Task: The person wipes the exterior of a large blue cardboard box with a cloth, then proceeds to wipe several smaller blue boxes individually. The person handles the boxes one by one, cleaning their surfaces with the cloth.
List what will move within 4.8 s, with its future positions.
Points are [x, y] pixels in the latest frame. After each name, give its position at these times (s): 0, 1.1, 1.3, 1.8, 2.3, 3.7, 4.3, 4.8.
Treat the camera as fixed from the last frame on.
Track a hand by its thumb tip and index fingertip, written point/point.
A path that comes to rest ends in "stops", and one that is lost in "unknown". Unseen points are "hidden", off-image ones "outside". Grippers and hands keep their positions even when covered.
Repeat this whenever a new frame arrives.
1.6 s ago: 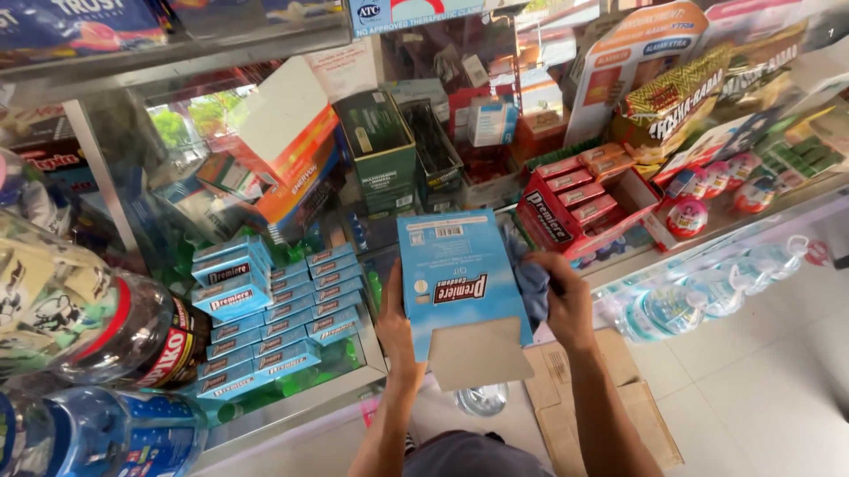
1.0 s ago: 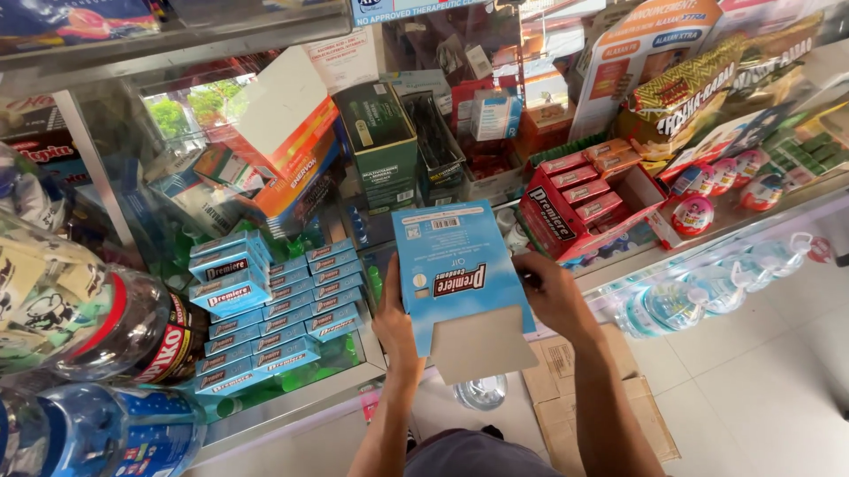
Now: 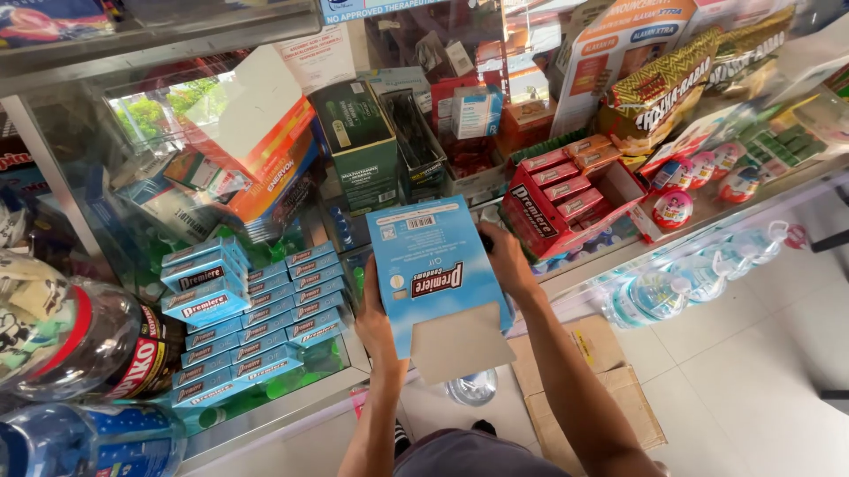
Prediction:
large blue Premiere display box: [436, 278] [436, 277] [436, 275] [437, 267] [428, 260] [452, 275] [431, 278] [422, 280]
blue-gray cloth: [487, 244] [485, 229] [485, 226] [488, 272] [491, 317] [468, 364] [494, 336] [488, 333]
left hand: [407, 286]/[373, 255] [403, 287]/[370, 256] [398, 289]/[370, 258] [393, 288]/[367, 255] [399, 310]/[390, 286] [445, 347]/[437, 322] [439, 324]/[440, 310] [483, 386]/[477, 426]
right hand: [470, 241]/[470, 227] [464, 232]/[464, 217] [468, 224]/[468, 206] [464, 240]/[468, 210] [519, 269]/[513, 253] [504, 308]/[511, 286] [523, 296]/[524, 288] [522, 299]/[520, 293]

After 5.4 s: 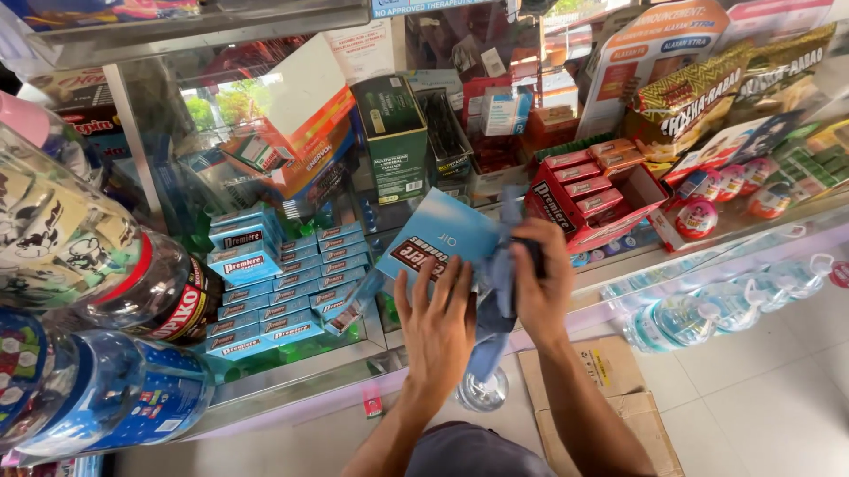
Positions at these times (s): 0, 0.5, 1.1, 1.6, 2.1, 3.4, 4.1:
large blue Premiere display box: [440, 252] [429, 258] [434, 262] [444, 263] [446, 265] [437, 266] [446, 269]
blue-gray cloth: [497, 291] [493, 316] [500, 336] [500, 299] [500, 302] [516, 291] [525, 290]
left hand: [471, 301]/[466, 268] [477, 308]/[470, 285] [482, 319]/[478, 291] [486, 322]/[482, 294] [485, 318]/[479, 290] [479, 319]/[472, 291] [491, 326]/[483, 296]
right hand: [515, 245]/[514, 236] [456, 236]/[452, 233] [451, 212]/[447, 208] [489, 211]/[488, 204] [517, 238]/[500, 251] [499, 231]/[493, 215] [482, 229]/[500, 240]

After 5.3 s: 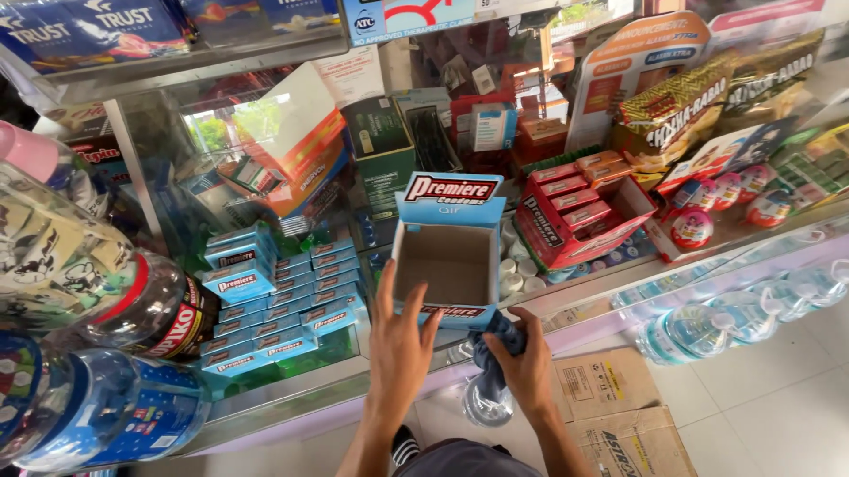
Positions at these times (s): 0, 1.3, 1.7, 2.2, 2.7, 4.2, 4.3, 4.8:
large blue Premiere display box: [448, 258] [456, 232] [456, 232] [456, 232] [456, 232] [501, 220] stops
blue-gray cloth: [495, 355] [479, 339] [513, 376] [541, 439] [476, 431] [428, 368] [436, 366] [434, 319]
left hand: [442, 310]/[420, 281] [475, 348]/[464, 322] [519, 366]/[499, 328] [506, 396]/[494, 371] [466, 405]/[450, 407] [483, 264]/[470, 245] [487, 260]/[473, 234] [416, 319]/[402, 305]
right hand: [490, 334]/[512, 308] [504, 298]/[500, 291] [520, 330]/[508, 318] [514, 397]/[479, 381] [469, 352]/[459, 345] [451, 285]/[445, 280] [455, 285]/[448, 280] [455, 280]/[449, 290]

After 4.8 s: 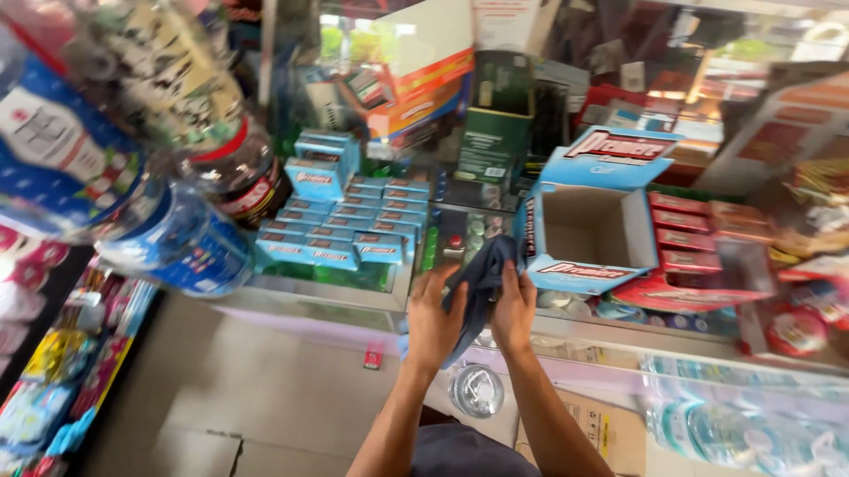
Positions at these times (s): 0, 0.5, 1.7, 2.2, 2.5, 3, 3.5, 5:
blue-gray cloth: [478, 291] [432, 297] [388, 280] [382, 293] [378, 292] [393, 297] [418, 301] [405, 239]
small blue Premiere box: [379, 248] [379, 248] [379, 248] [379, 248] [379, 248] [397, 255] [422, 269] [427, 217]
left hand: [463, 284]/[456, 265] [368, 269]/[357, 237] [373, 259]/[361, 229] [326, 275]/[301, 269] [346, 277]/[332, 263] [354, 268]/[358, 246] [357, 270]/[357, 251] [386, 221]/[425, 207]
right hand: [511, 264]/[502, 272] [450, 267]/[446, 284] [387, 264]/[389, 241] [384, 267]/[393, 249] [387, 269]/[392, 251] [404, 267]/[412, 253] [437, 272]/[444, 264] [389, 281]/[399, 234]

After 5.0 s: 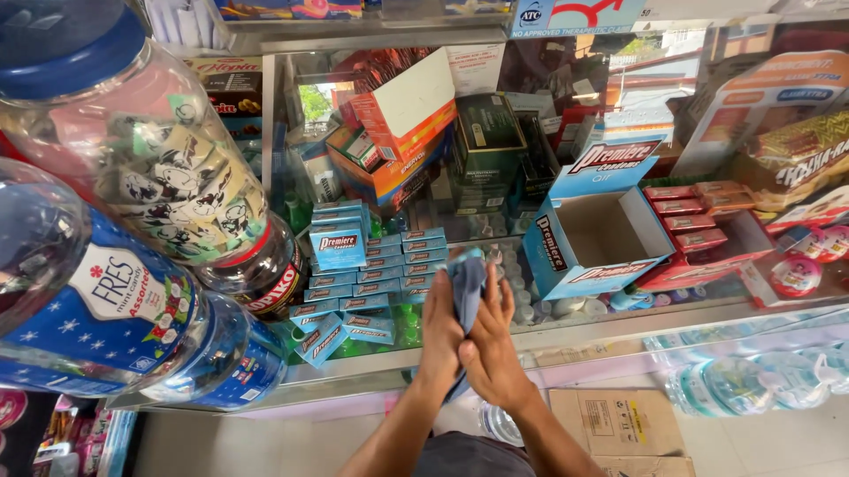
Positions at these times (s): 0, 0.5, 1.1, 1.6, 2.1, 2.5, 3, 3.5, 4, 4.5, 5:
blue-gray cloth: [467, 291] [478, 292] [477, 301] [486, 339] [492, 342] [488, 336] [491, 344] [501, 314] [498, 316] [493, 327] [497, 369]
small blue Premiere box: [458, 262] [450, 280] [453, 283] [471, 312] [477, 321] [482, 323] [474, 314] [480, 323] [500, 339] [501, 330] [495, 329]
left hand: [435, 277]/[463, 255] [439, 294]/[458, 260] [462, 292]/[461, 256] [485, 314]/[482, 284] [491, 321]/[486, 296] [494, 322]/[489, 300] [487, 317]/[477, 311] [494, 327]/[479, 318] [515, 341]/[499, 326] [523, 344]/[494, 321] [518, 345]/[488, 320]
right hand: [466, 338]/[456, 288] [478, 321]/[466, 276] [481, 340]/[465, 294] [505, 309]/[495, 301] [511, 320]/[495, 301] [507, 326]/[495, 306] [504, 327]/[504, 347] [520, 318]/[515, 336] [535, 317]/[501, 306] [508, 338]/[525, 310] [530, 317]/[515, 320]

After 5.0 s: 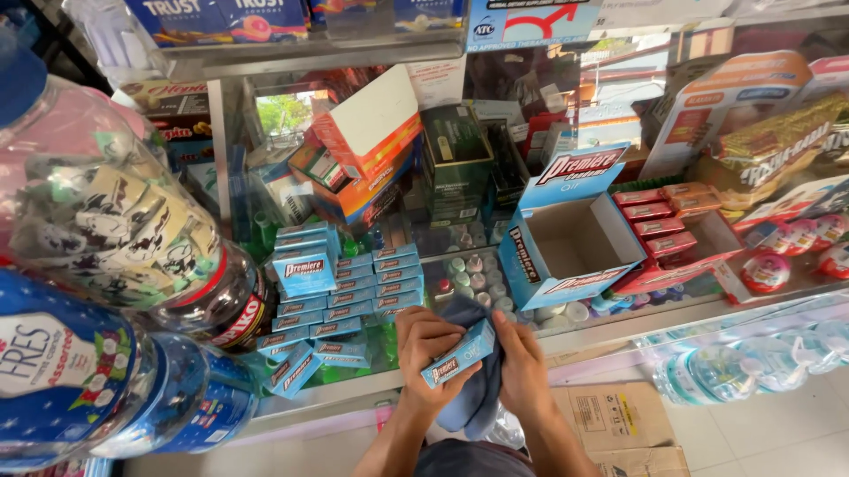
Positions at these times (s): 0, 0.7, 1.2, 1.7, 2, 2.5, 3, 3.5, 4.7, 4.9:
blue-gray cloth: [475, 378] [481, 341] [468, 365] [458, 340] [453, 316] [458, 325] [490, 323] [480, 324] [459, 328] [462, 320]
small blue Premiere box: [459, 354] [468, 294] [505, 290] [476, 323] [476, 344] [477, 337] [506, 340] [490, 347] [499, 323] [502, 327]
left hand: [488, 361]/[456, 337] [478, 322]/[462, 293] [484, 328]/[485, 338] [458, 313]/[468, 317] [452, 310]/[466, 300] [458, 316]/[466, 318] [496, 374]/[506, 310] [492, 377]/[498, 313] [471, 344]/[479, 326] [470, 340]/[479, 318]
right hand: [506, 322]/[491, 325] [498, 302]/[497, 283] [525, 289]/[524, 254] [492, 304]/[474, 279] [490, 350]/[463, 269] [478, 352]/[461, 288] [522, 298]/[480, 253] [515, 315]/[477, 269] [495, 315]/[496, 290] [497, 319]/[494, 295]

